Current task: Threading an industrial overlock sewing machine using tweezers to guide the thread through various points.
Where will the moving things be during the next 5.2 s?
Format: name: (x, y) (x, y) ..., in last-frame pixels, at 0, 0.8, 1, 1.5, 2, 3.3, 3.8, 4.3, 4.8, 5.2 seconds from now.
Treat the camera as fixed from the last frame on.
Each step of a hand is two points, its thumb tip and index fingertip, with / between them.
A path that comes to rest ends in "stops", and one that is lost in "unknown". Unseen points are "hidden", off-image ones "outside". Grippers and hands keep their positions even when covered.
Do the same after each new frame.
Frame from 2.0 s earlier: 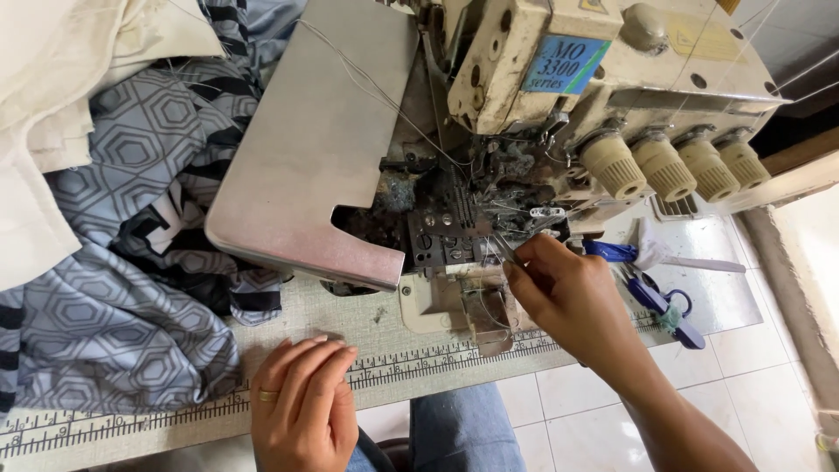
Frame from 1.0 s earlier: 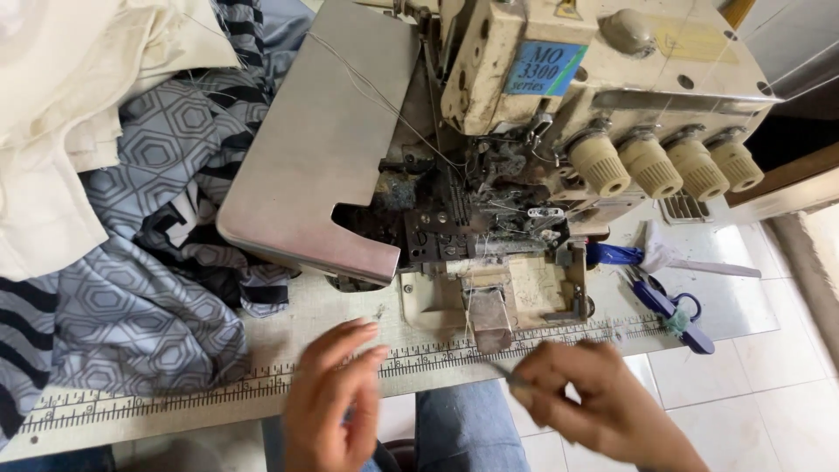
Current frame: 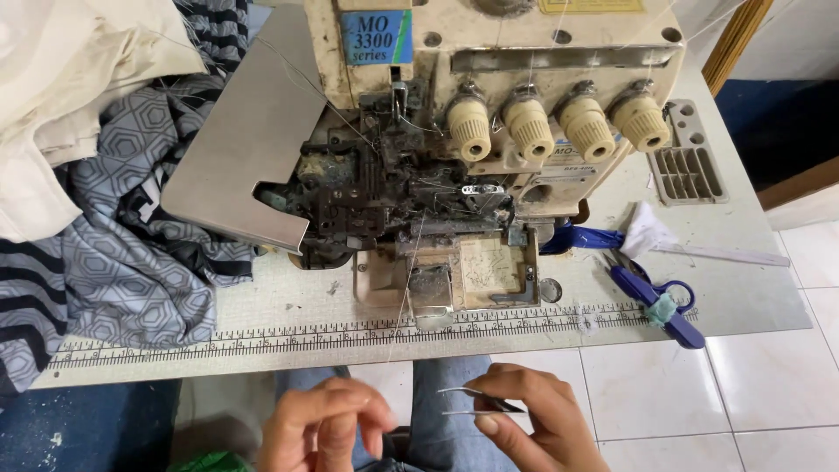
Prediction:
curved metal tweezers: (488, 401) (516, 375) (491, 396) outside (529, 360) (511, 415) (469, 405) (466, 388) (467, 366) (460, 251)
white sewing thread: (406, 295) (400, 285) (395, 323) (380, 360) (398, 320) (434, 329) (416, 326) (423, 306) (418, 295) (407, 255)
left hand: (346, 422)/(364, 406) (400, 357)/(397, 357) (370, 427)/(372, 431) outside/(320, 433) (407, 401)/(416, 398) (430, 394)/(437, 397) (405, 416)/(409, 421) (410, 391)/(414, 401) (398, 385)/(416, 382) (346, 330)/(355, 310)
right hand: (476, 418)/(468, 390) (504, 380)/(504, 346) (471, 398)/(469, 361) (368, 456)/(356, 447) (515, 382)/(519, 356) (504, 421)/(507, 402) (478, 415)/(477, 388) (484, 396)/(478, 372) (478, 379)/(474, 355) (463, 268)/(461, 264)

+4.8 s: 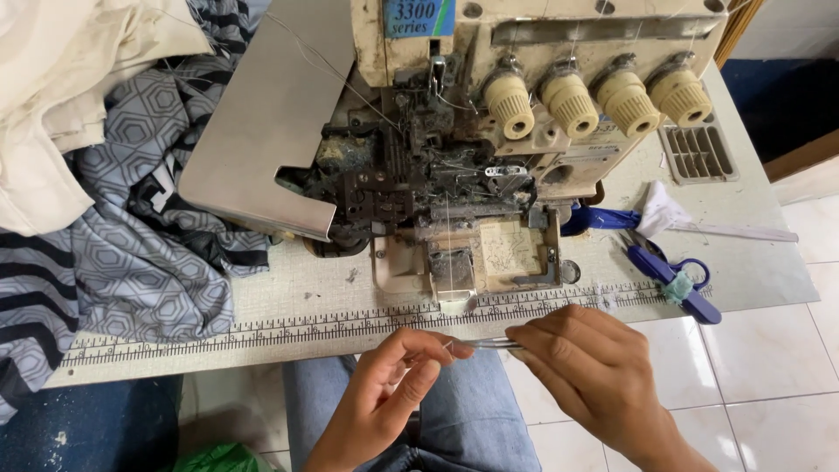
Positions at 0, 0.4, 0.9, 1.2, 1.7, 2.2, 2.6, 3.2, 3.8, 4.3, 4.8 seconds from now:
curved metal tweezers: (503, 344) (488, 230) (459, 210) (459, 207) (455, 204) (453, 203) (453, 201) (486, 227) (543, 366) (560, 331) (627, 276)
white sewing thread: (450, 275) (434, 236) (432, 229) (432, 227) (430, 226) (429, 227) (429, 224) (432, 217) (462, 264) (470, 243) (459, 271)
left hand: (435, 365)/(450, 362) (375, 313)/(383, 292) (322, 290)/(354, 287) (328, 289)/(356, 286) (329, 287)/(355, 288) (328, 290)/(354, 291) (326, 291)/(353, 293) (325, 297)/(353, 295) (516, 359)/(519, 342) (491, 325)/(497, 321) (524, 375)/(521, 399)
right hand: (516, 356)/(510, 333) (492, 246)/(489, 243) (456, 223)/(458, 230) (456, 219)/(458, 227) (454, 220)/(456, 225) (451, 216)/(453, 222) (452, 215)/(457, 220) (489, 246)/(484, 255) (554, 372)/(545, 366) (560, 346)/(550, 335) (634, 277)/(611, 270)

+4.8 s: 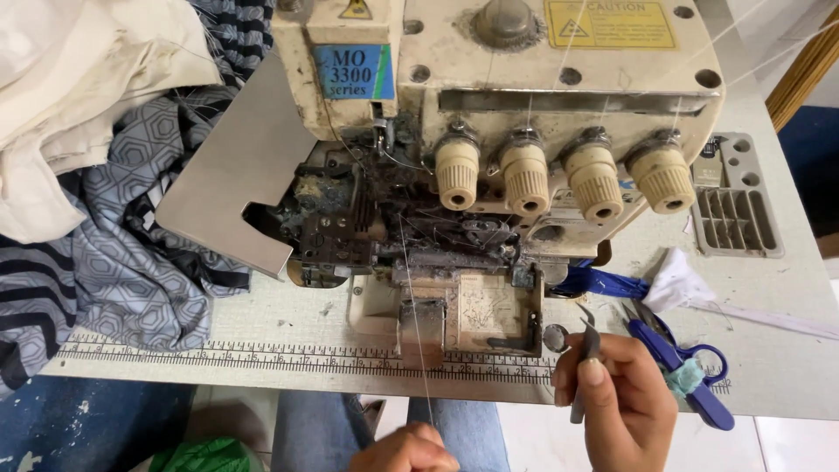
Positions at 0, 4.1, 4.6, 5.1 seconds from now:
curved metal tweezers: (586, 361) (736, 234) (605, 360) (521, 379)
white sewing thread: (416, 321) (387, 356) (293, 395) (388, 270)
left hand: (459, 450)/outside outside (347, 438)/(346, 464) (424, 327)/(446, 334)
right hand: (591, 364)/(573, 349) (745, 212)/(735, 229) (592, 380)/(585, 353) (512, 401)/(514, 378)

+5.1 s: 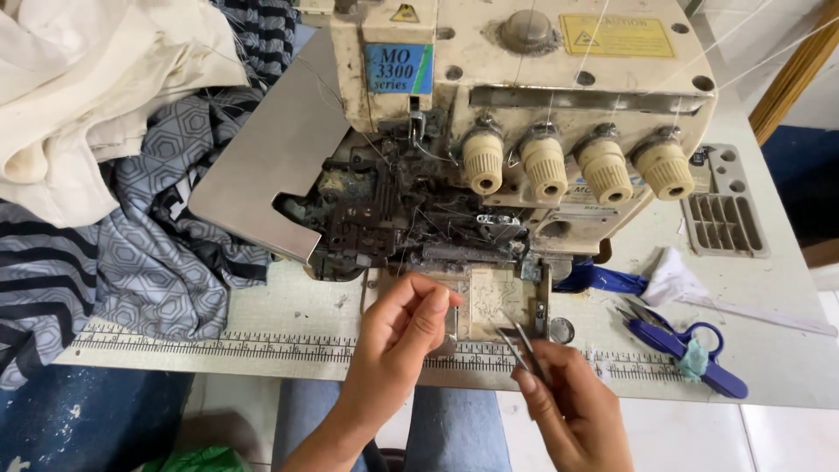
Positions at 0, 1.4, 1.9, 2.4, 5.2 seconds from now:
curved metal tweezers: (528, 361) (500, 303) (474, 232) (446, 226) hidden
white sewing thread: (409, 249) (443, 254) (444, 244) hidden (65, 45)
left hand: (443, 302)/(462, 310) (435, 260)/(458, 258) (344, 294)/(356, 280) (312, 189)/(321, 174) outside/(63, 2)
right hand: (521, 381)/(522, 360) (496, 321)/(499, 305) (487, 247)/(483, 241) (453, 242)/(450, 226) unknown

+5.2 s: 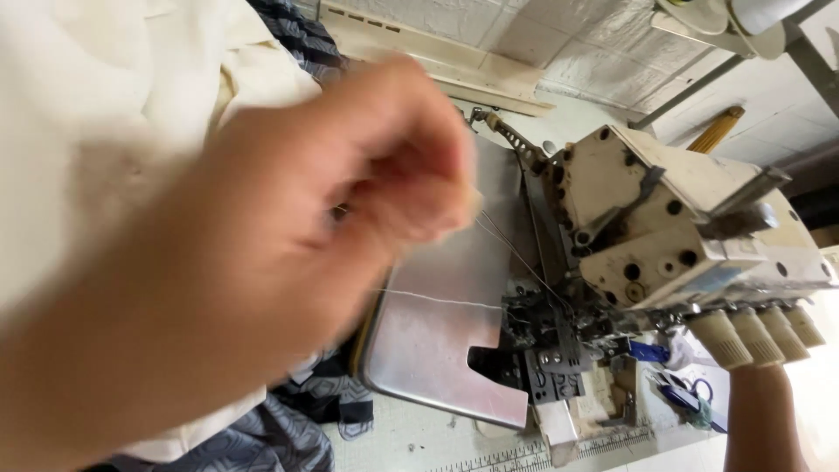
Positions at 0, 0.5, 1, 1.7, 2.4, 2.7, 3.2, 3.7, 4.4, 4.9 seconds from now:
curved metal tweezers: hidden hidden hidden outside (604, 468) (597, 469) (609, 450) (644, 424) (603, 371) (592, 364)
white sewing thread: (433, 300) (381, 340) (389, 364) (405, 344) (433, 326) (433, 326) (539, 372) (522, 366) (523, 333) (519, 323)
left hand: (432, 205)/(419, 225) (580, 379)/(567, 389) (533, 408)/(524, 405) (567, 402)/(564, 399) (599, 423)/(589, 416) (598, 424)/(592, 415) (556, 385)/(575, 360) (518, 350)/(535, 328) (524, 344)/(524, 322) (496, 342)/(515, 319)

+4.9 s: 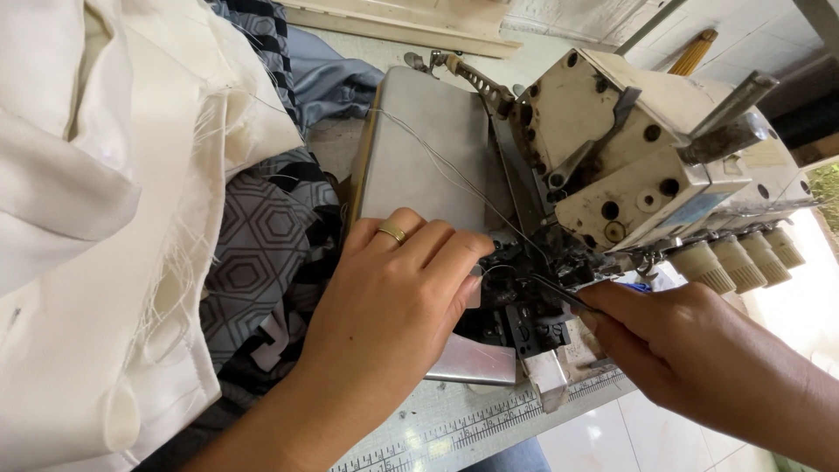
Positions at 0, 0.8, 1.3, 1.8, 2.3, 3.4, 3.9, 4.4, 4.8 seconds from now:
left hand: (469, 287)/(485, 259) (469, 273)/(473, 272) (465, 266)/(468, 278) (463, 264)/(465, 280) (450, 268)/(461, 281) stops

